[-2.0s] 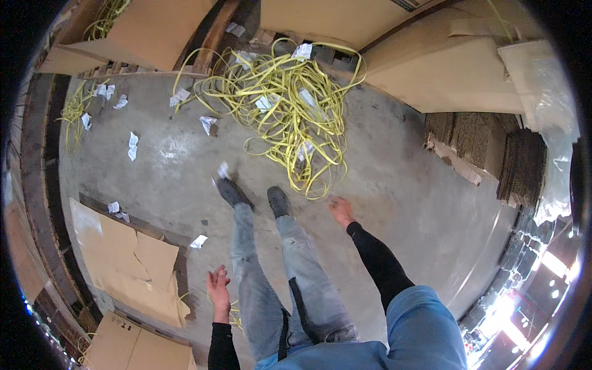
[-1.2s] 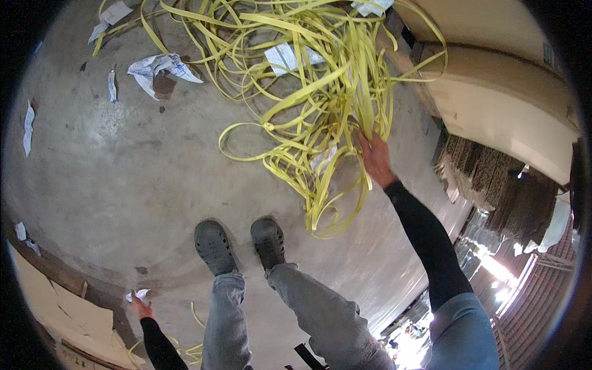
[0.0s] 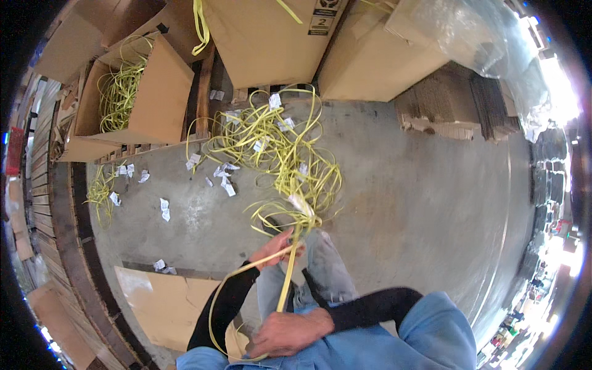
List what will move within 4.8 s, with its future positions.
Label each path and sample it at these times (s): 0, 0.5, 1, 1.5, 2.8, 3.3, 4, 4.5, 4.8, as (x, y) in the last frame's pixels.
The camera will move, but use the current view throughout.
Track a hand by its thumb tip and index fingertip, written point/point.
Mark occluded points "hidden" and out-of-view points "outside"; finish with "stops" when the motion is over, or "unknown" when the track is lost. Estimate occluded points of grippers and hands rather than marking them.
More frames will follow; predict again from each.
yellow plastic strap: (294, 248) (232, 259) (207, 205) (343, 158) outside (348, 249) (191, 315) (239, 339) (253, 310)
white paper label: (301, 205) (347, 213) (352, 225) (405, 75) (244, 199) (279, 255) (188, 281) (258, 285) (279, 290)
left hand: (296, 243)/(300, 239) (214, 313)/(226, 282) outside (182, 354)/(175, 345) (287, 233)/(272, 215) (273, 284)/(272, 277) (177, 317)/(172, 308) (243, 312)/(255, 299) (273, 321)/(279, 308)
right hand: (272, 360)/(256, 354) (323, 311)/(233, 288) (367, 70)/(357, 74) unknown

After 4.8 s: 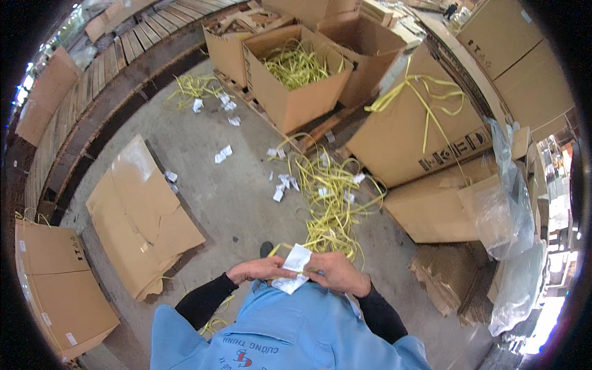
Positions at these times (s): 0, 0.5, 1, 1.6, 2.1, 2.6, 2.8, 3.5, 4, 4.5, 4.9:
yellow plastic strap: (319, 248) (314, 254) (319, 243) (355, 262) (370, 218) (432, 198) (385, 223) (373, 296) (416, 231) (365, 236) (405, 210)
white paper label: (293, 268) (290, 236) (280, 220) (287, 153) (292, 183) stops
left hand: (292, 275)/(295, 274) (289, 241)/(291, 239) (295, 222)/(292, 218) (303, 173)/(283, 146) (130, 127)/(137, 126) (209, 165)/(201, 152) (346, 238)/(355, 215) (120, 225)/(122, 233) (389, 258)/(397, 238) (159, 201)/(160, 209) (222, 221)/(226, 216)
right hand: (307, 275)/(308, 270) (311, 273)/(313, 270) (312, 262)/(308, 253) (374, 269)/(375, 263) (460, 269)/(462, 263) (450, 231)/(452, 224) (395, 227)/(395, 214) (489, 266)/(479, 264) (437, 215)/(436, 207) (431, 226)/(424, 234) (465, 230)/(446, 228)

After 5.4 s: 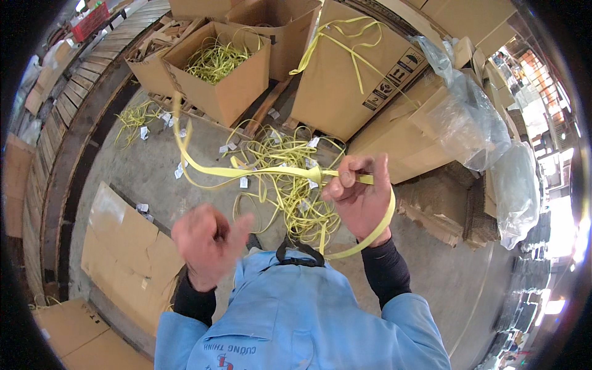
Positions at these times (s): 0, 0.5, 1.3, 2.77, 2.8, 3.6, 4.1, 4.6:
yellow plastic strap: (310, 174) (270, 194) (263, 198) (260, 221) (259, 221) (262, 222) (268, 237) (270, 247)
left hand: (246, 210)/(225, 218) (258, 206)/(243, 218) (254, 205)/(252, 197) (259, 224)/(252, 215) (259, 223)/(252, 213) (260, 224)/(260, 219) (263, 244)/(246, 248) (269, 251)/(270, 243)
right hand: (389, 155)/(356, 168) (338, 152)/(325, 140) (279, 196)/(275, 185) (271, 224)/(270, 230) (271, 225)/(271, 232) (271, 227)/(272, 237) (279, 243)/(281, 244) (281, 252)/(279, 248)

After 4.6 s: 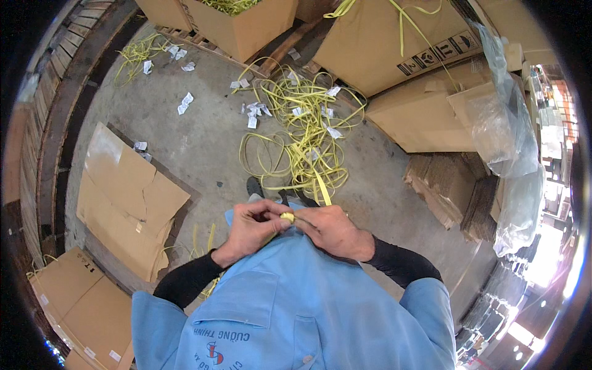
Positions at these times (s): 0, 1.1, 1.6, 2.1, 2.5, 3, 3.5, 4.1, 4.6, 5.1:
yellow plastic strap: (288, 217) (286, 226) (284, 225) (287, 229) (282, 222) (284, 240) (277, 231) (272, 223) (272, 221) (274, 203)
left hand: (287, 222)/(289, 213) (284, 233)/(267, 234) (286, 232)/(263, 234) (289, 234)/(268, 232) (286, 233)/(265, 228) (291, 250)/(273, 245) (287, 240)/(283, 229) (269, 232)/(270, 215) (269, 223)/(270, 213) (265, 210)/(264, 203)
right hand: (301, 226)/(298, 221) (304, 235)/(302, 232) (296, 235)/(296, 230) (297, 238)/(297, 233) (302, 235)/(302, 232) (294, 250)/(289, 240) (291, 244)/(292, 239) (282, 231)/(280, 227) (279, 228)/(282, 225) (280, 204)/(277, 205)

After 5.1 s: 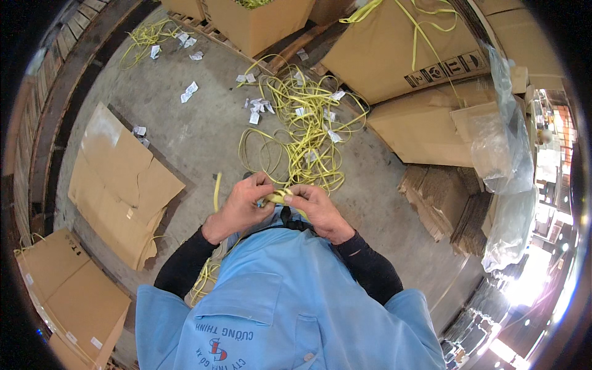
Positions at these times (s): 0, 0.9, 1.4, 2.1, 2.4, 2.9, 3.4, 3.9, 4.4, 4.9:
yellow plastic strap: (279, 197) (275, 187) (295, 182) (295, 175) (247, 214) (153, 274) (155, 218) (202, 121) (157, 85) (188, 2)
left hand: (270, 204)/(270, 196) (256, 179)/(257, 180) (224, 166)/(219, 173) (129, 123)/(127, 128) (84, 120)/(82, 122) (23, 168)/(24, 171) unknown
right hand: (285, 198)/(282, 200) (311, 173)/(304, 176) (390, 156)/(394, 148) (499, 241)/(503, 237) (487, 261)/(487, 262) (463, 239)/(466, 239) (477, 228)/(480, 228) (414, 72)/(408, 59) (131, 104)/(133, 86) (162, 17)/(162, 27)

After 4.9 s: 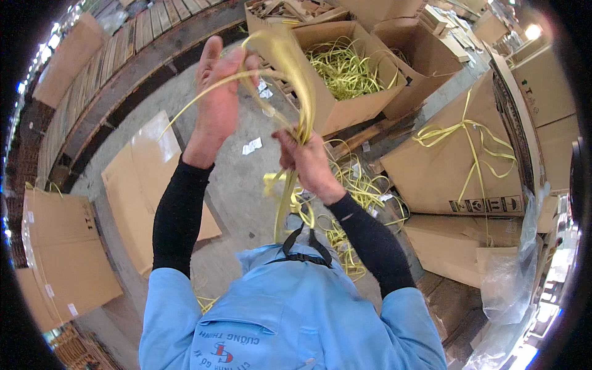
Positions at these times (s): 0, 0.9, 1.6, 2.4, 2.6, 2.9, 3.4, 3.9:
yellow plastic strap: (301, 116) outside (358, 71) (333, 92) (342, 82) (338, 75) hidden hidden
yellow plastic strap: hidden hidden hidden hidden hidden (361, 194) (361, 214) (360, 202)
left hand: (236, 55)/(238, 53) (316, 55)/(314, 55) (313, 78)/(309, 68) (323, 90)/(328, 92) (336, 70)/(343, 74) (325, 88)/(328, 87) (333, 81)/(339, 77) (342, 175)/(339, 180)

